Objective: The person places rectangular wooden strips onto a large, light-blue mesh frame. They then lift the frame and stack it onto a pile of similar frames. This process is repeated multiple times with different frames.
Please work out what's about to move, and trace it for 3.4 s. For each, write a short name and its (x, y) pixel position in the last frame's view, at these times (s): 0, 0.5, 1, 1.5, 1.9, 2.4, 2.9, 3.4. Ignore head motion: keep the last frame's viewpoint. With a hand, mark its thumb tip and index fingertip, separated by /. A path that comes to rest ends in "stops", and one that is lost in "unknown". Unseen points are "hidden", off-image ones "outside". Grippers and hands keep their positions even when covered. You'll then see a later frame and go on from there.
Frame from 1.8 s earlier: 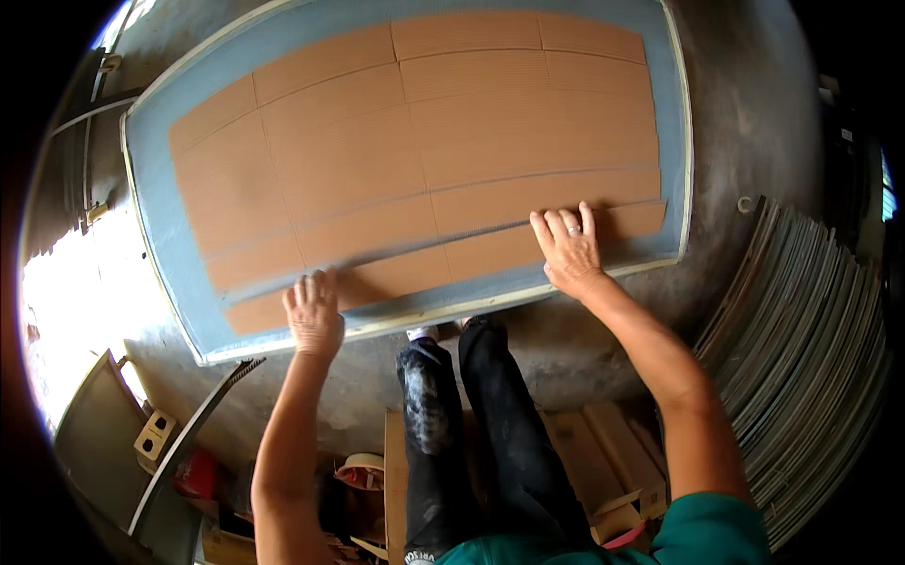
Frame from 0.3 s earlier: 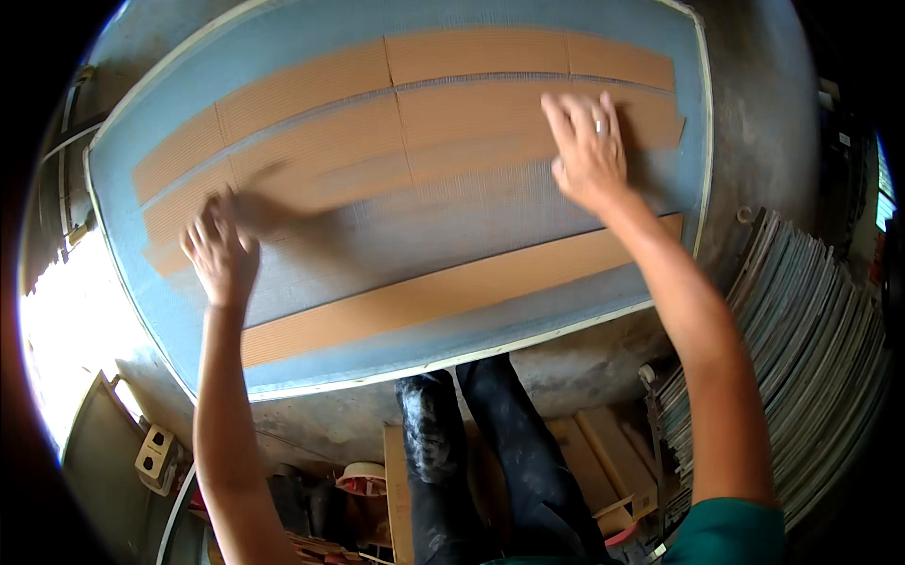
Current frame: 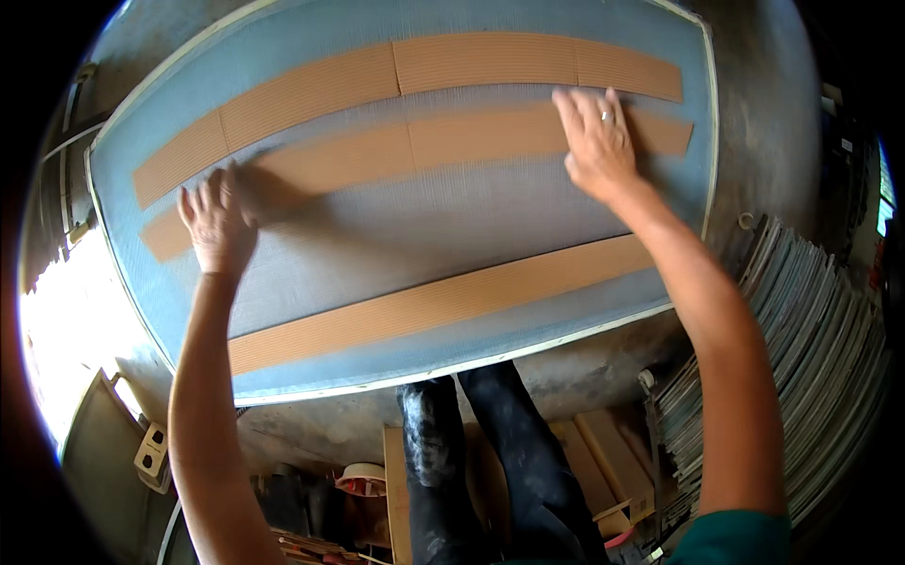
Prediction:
bunch of brown wooden strips: (417, 155) (439, 276) (438, 297) (483, 276) (469, 277) (447, 288) (341, 54) (341, 54)
left hand: (227, 205)/(223, 154) (253, 330)/(245, 286) (294, 354)/(281, 301) (250, 364)/(229, 313) (177, 345)/(176, 349) (185, 350)/(196, 349) (124, 229)/(124, 234) (311, 480)/(313, 478)
right hand: (579, 131)/(557, 82) (600, 239)/(582, 200) (539, 275)/(516, 247) (415, 304)/(394, 273) (668, 207)/(667, 213) (638, 265)/(627, 220) (660, 91)/(652, 48) (561, 497)/(562, 485)

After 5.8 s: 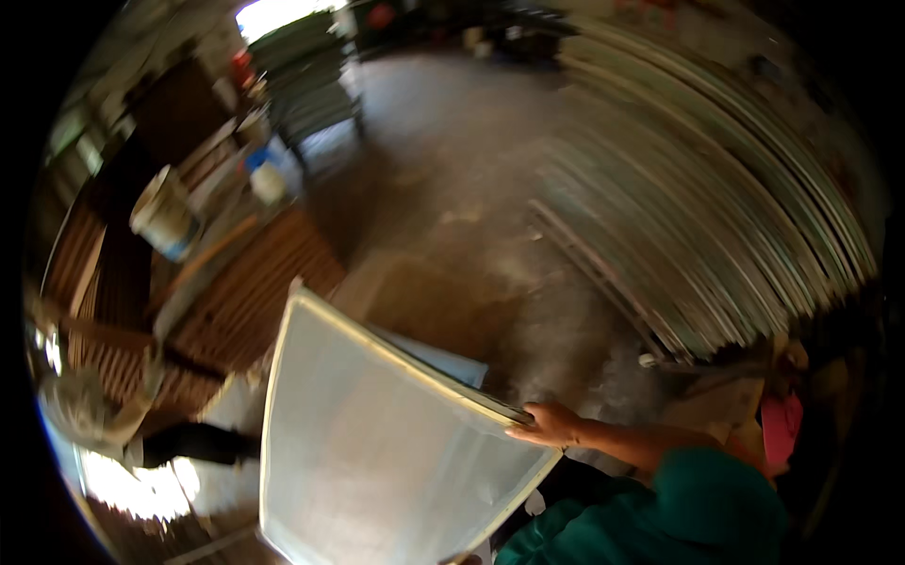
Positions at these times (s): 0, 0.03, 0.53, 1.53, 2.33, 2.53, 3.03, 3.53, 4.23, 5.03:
mesh frame with cream edging: (385, 452) (387, 450) (633, 173) hidden hidden hidden hidden hidden hidden hidden
bunch of brown wooden strips: hidden hidden hidden (379, 462) (379, 462) (394, 477) (406, 486) (401, 479) (378, 461) (417, 480)
left hand: (432, 549)/(446, 542) (433, 544)/(447, 537) (588, 382)/(603, 376) (543, 382)/(536, 384) (397, 537)/(382, 522) (407, 539)/(394, 525) (384, 533)/(371, 519) (375, 534)/(367, 524) (343, 509)/(327, 493) (380, 539)/(364, 524)
right hand: (517, 436)/(529, 424) (526, 429)/(539, 419) (817, 309)/(809, 313) (726, 254)/(724, 243) (447, 454)/(432, 449) (450, 461)/(436, 455) (435, 446)/(415, 445) (423, 436)/(413, 437) (394, 415)/(373, 416) (430, 433)/(413, 432)

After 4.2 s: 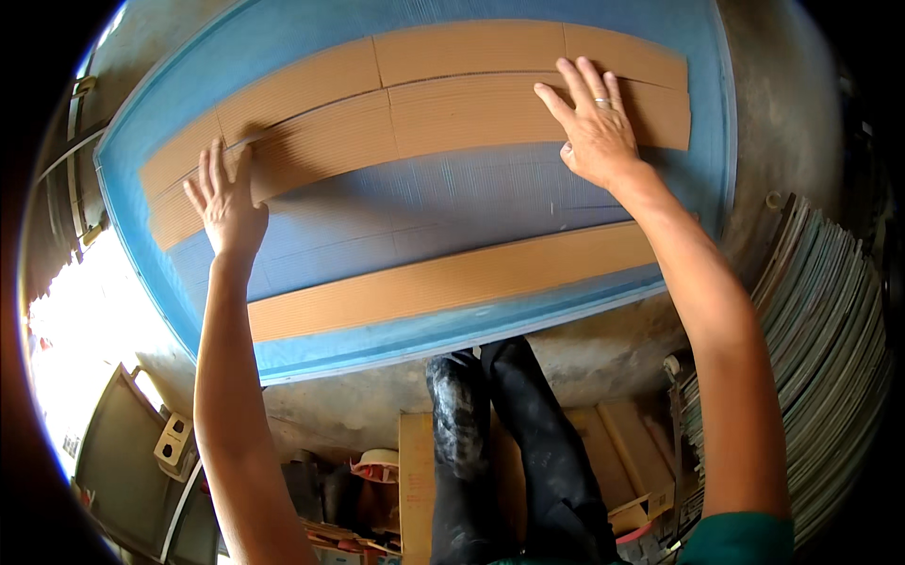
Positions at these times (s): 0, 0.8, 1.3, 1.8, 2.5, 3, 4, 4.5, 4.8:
bunch of brown wooden strips: (417, 155) (471, 281) (467, 267) (457, 262) (418, 124) (375, 12) stops
blue mesh frame: (417, 191) (417, 191) (417, 191) (417, 191) (417, 191) (417, 191) (489, 124) (496, 277) (638, 384)
left hand: (253, 208)/(245, 153) (291, 330)/(279, 284) (311, 324)/(298, 271) (187, 311)/(195, 315) (222, 231)/(235, 220) (265, 319)/(281, 307) (485, 498)/(470, 489) (409, 516)/(417, 483) outside/(507, 551)
right hand: (576, 140)/(546, 94) (605, 257)/(588, 222) (581, 254)/(562, 223) (681, 196)/(676, 211) (619, 108)/(590, 72) (640, 337)/(648, 311) (697, 231)/(695, 241) (731, 442)/(728, 434) (771, 507)/(763, 507)

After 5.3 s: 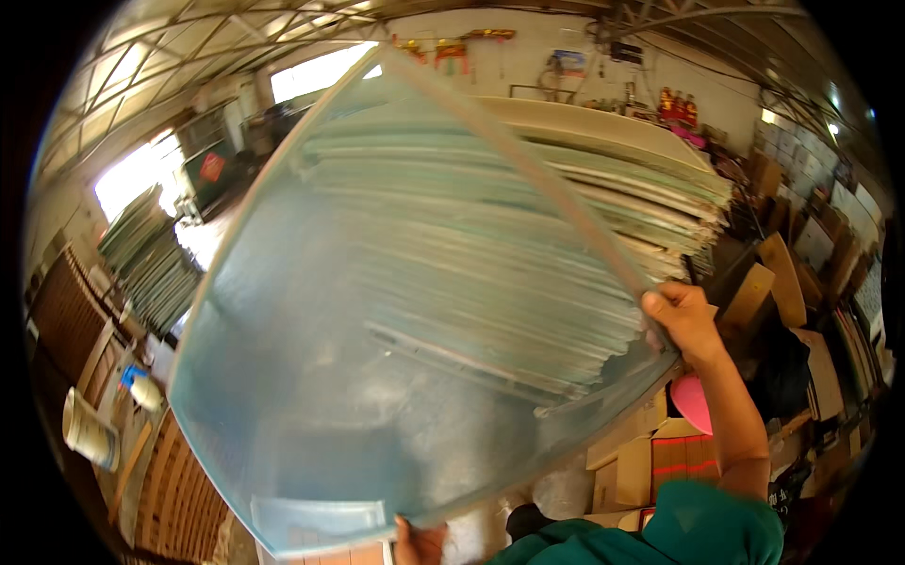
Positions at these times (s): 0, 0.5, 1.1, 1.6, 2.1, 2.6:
blue mesh frame: (396, 318) (504, 94) hidden hidden hidden hidden
bunch of brown wooden strips: (339, 557) (339, 557) (339, 557) (339, 557) outside outside
left hand: (398, 521)/(416, 513) (472, 156)/(482, 168) outside outside outside outside
right hand: (646, 298)/(646, 312) (718, 135)/(725, 139) (450, 523)/(437, 521) outside outside outside

